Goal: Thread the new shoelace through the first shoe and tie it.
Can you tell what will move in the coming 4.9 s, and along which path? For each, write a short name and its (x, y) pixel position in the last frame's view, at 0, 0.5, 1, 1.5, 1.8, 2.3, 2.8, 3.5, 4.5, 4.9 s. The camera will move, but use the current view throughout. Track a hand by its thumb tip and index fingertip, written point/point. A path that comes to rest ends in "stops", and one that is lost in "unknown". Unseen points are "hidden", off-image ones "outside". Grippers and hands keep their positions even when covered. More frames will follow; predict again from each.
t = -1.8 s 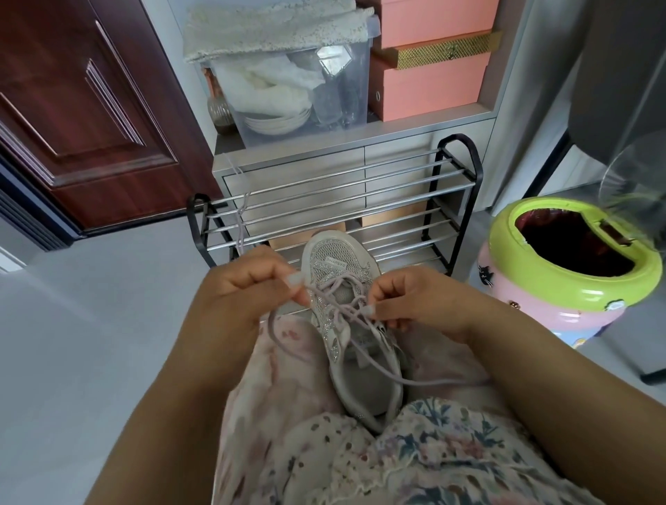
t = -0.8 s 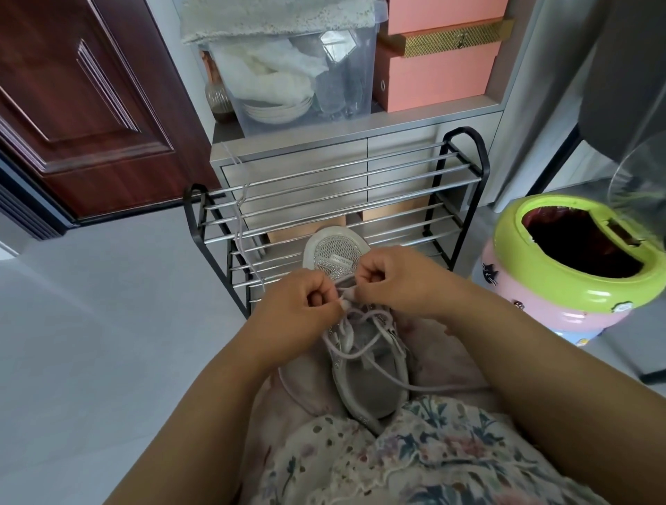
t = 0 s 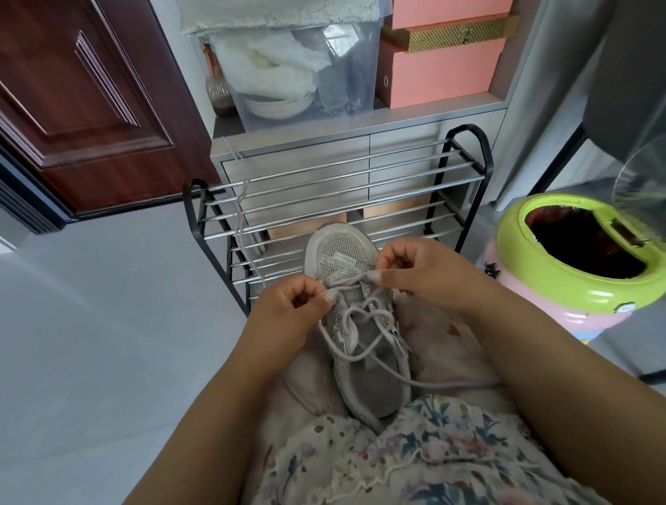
left hand: (332, 291)/(330, 305) (345, 302)/(347, 311) (356, 312)/(350, 315) (350, 296)/(339, 318) (323, 298)/(320, 317) (347, 296)/(336, 317) (330, 302)/(326, 311) (338, 328)/(333, 331) (351, 316)/(345, 313) (339, 310)/(350, 312)
right hand: (365, 279)/(379, 276) (361, 304)/(364, 298) (366, 290)/(377, 298) (355, 306)/(362, 298) (376, 292)/(391, 295) (356, 303)/(368, 299) (372, 294)/(383, 290) (386, 317)/(392, 307) (371, 308)/(374, 302) (375, 303)/(381, 299)

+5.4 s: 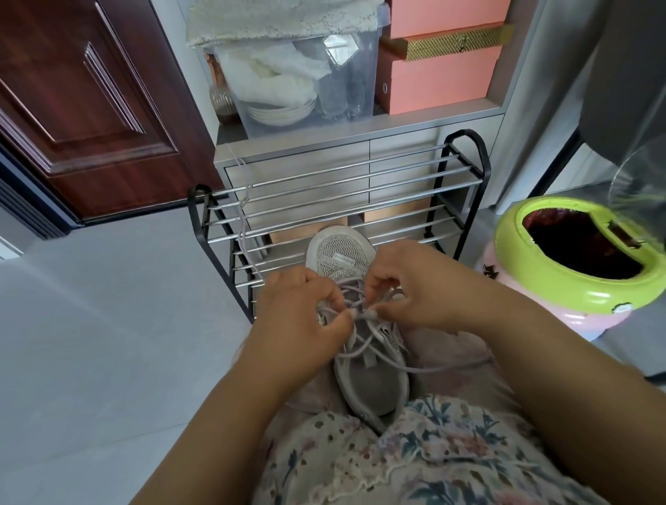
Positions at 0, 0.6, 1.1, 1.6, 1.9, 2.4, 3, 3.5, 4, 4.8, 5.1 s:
pale pink shoelace: (359, 313) (359, 314) (359, 314) (359, 316) (358, 313) (357, 317) (358, 315) (349, 328) (372, 320) (359, 324) (348, 332)
left hand: (353, 311)/(345, 312) (351, 311)/(339, 318) (341, 315)/(332, 332) (359, 333)/(339, 331) (350, 324)/(343, 315) (328, 318)/(334, 323) (327, 306)/(321, 330) (356, 341)/(356, 313) (336, 340)/(353, 316) (342, 337)/(352, 306) (338, 337)/(348, 306)
right hand: (365, 311)/(364, 301) (370, 310)/(375, 301) (383, 304)/(393, 302) (376, 332)/(367, 307) (374, 322)/(364, 301) (392, 318)/(381, 324) (378, 298)/(385, 298) (346, 340)/(348, 327) (407, 322)/(402, 312) (369, 347)/(382, 334) (356, 359)/(365, 352)

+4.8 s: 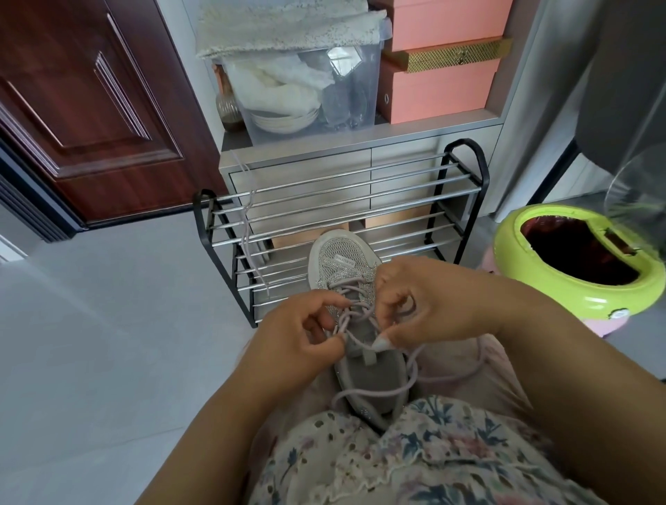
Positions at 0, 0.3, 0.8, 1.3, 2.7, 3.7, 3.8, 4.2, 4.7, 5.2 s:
pale pink shoelace: (361, 323) (350, 331) (375, 324) (383, 326) (378, 313) (375, 326) (370, 332) (366, 338) (369, 335) (369, 294)
left hand: (344, 337)/(354, 307) (340, 337)/(350, 307) (341, 335)/(366, 320) (382, 323)/(377, 329) (396, 323)/(380, 328) (361, 317)/(354, 346) (352, 320)/(334, 357) (373, 339)/(347, 386) (382, 348)/(365, 379) (367, 257)/(369, 276)
right hand: (371, 345)/(383, 333) (357, 358)/(366, 351) (375, 296)/(393, 289) (387, 320)/(384, 303) (386, 321)/(374, 294) (385, 325)/(370, 310) (386, 327)/(362, 324) (387, 332)/(364, 335) (377, 323)/(364, 321) (372, 256)/(376, 271)

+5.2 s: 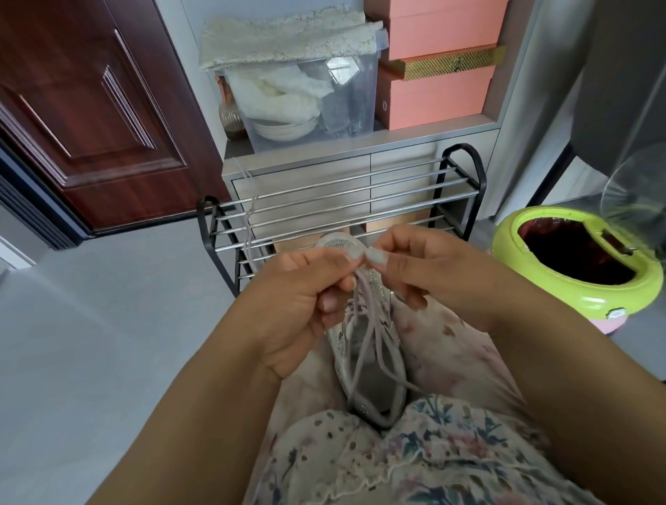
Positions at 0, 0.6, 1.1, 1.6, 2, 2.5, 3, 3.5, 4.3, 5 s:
light grey sneaker: (360, 331) (360, 331) (360, 331) (360, 331) (360, 331) (359, 330) (359, 331) (359, 330) (367, 317) (386, 320)
pale pink shoelace: (363, 292) (357, 292) (363, 303) (366, 330) (367, 339) (363, 330) (359, 316) (359, 316) (365, 296) (384, 309)
left hand: (361, 256)/(363, 274) (319, 253)/(329, 269) (384, 355)/(373, 359) (375, 346)/(375, 322) (390, 367)/(395, 372) (370, 344)/(384, 362) (360, 339)/(341, 335) (353, 327)/(339, 324) (344, 277)/(327, 288) (368, 295)/(363, 304)
right hand: (366, 256)/(372, 270) (399, 302)/(408, 315) (357, 262)/(356, 280) (369, 330)/(375, 346) (397, 344)/(387, 355) (392, 334)/(367, 343) (376, 367)/(396, 380) (368, 323)/(375, 309) (384, 269)/(381, 271) (404, 292)/(404, 286)

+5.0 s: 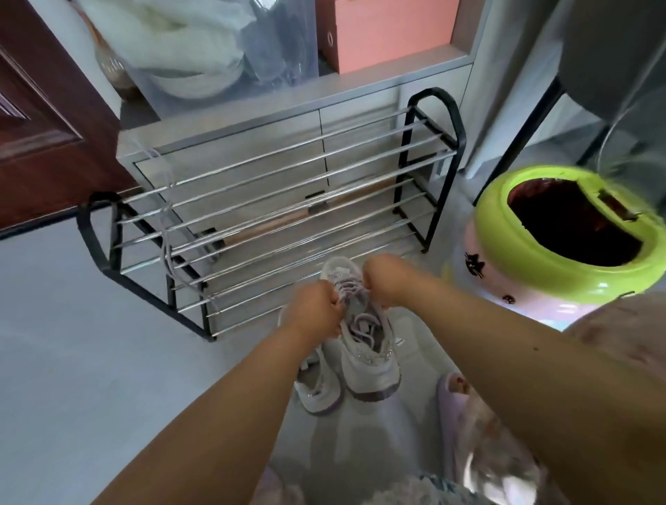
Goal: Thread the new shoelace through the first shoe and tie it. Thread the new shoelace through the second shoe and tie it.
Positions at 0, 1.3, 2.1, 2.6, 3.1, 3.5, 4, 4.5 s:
pale pink shoelace: (357, 310) (355, 327) (366, 352) (360, 327) (360, 327) (360, 327) (360, 327) hidden
light grey sneaker: (313, 375) (313, 375) (310, 359) (308, 360) (310, 347) (297, 320) (279, 330) (313, 382)
left hand: (335, 305)/(331, 317) (345, 323)/(339, 327) (296, 318)/(294, 325) (283, 344)/(280, 350) (280, 340)/(282, 349) (259, 310)/(259, 328) (201, 345)/(200, 382) (262, 424)/(252, 485)
right hand: (379, 296)/(380, 293) (370, 310)/(368, 313) (330, 304)/(335, 306) (312, 331)/(314, 331) (315, 320)/(323, 315) (312, 289)/(316, 287) (308, 301)/(335, 327) (339, 383)/(394, 422)

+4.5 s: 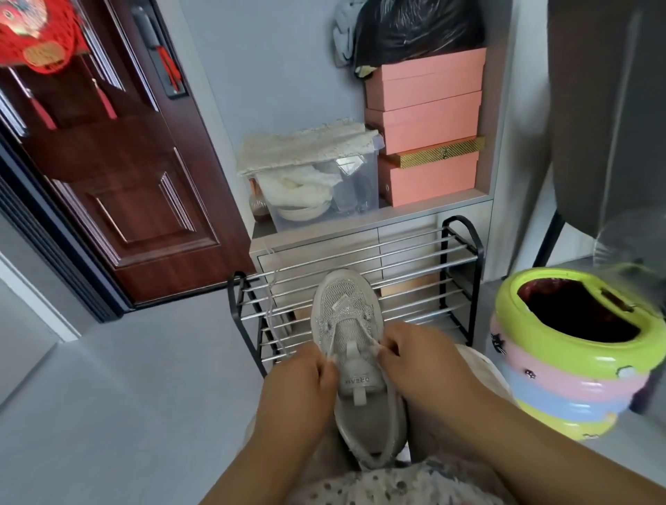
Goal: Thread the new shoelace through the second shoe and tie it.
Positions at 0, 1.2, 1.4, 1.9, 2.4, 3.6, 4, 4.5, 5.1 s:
light grey sneaker: (356, 364) (360, 384) (359, 378) (359, 378) (359, 378) (359, 378) (359, 378) (359, 378) (362, 374)
pale pink shoelace: (271, 292) (271, 292) (271, 292) (271, 294) (286, 307) (303, 259) (301, 255) (334, 271) (386, 310)
left hand: (331, 349)/(325, 372) (330, 369)/(319, 401) (297, 334)/(307, 356) (278, 318)/(278, 321) (284, 300)/(286, 296) (288, 207)/(277, 202) (284, 188)/(277, 184) (296, 257)/(307, 251) (361, 332)/(360, 348)
right hand: (367, 339)/(391, 356) (372, 340)/(397, 365) (372, 310)/(378, 341) (351, 271)/(353, 300) (347, 268)/(353, 299) (344, 309)/(352, 315) (348, 311)/(354, 316) (401, 277)/(405, 277) (372, 324)/(380, 307)

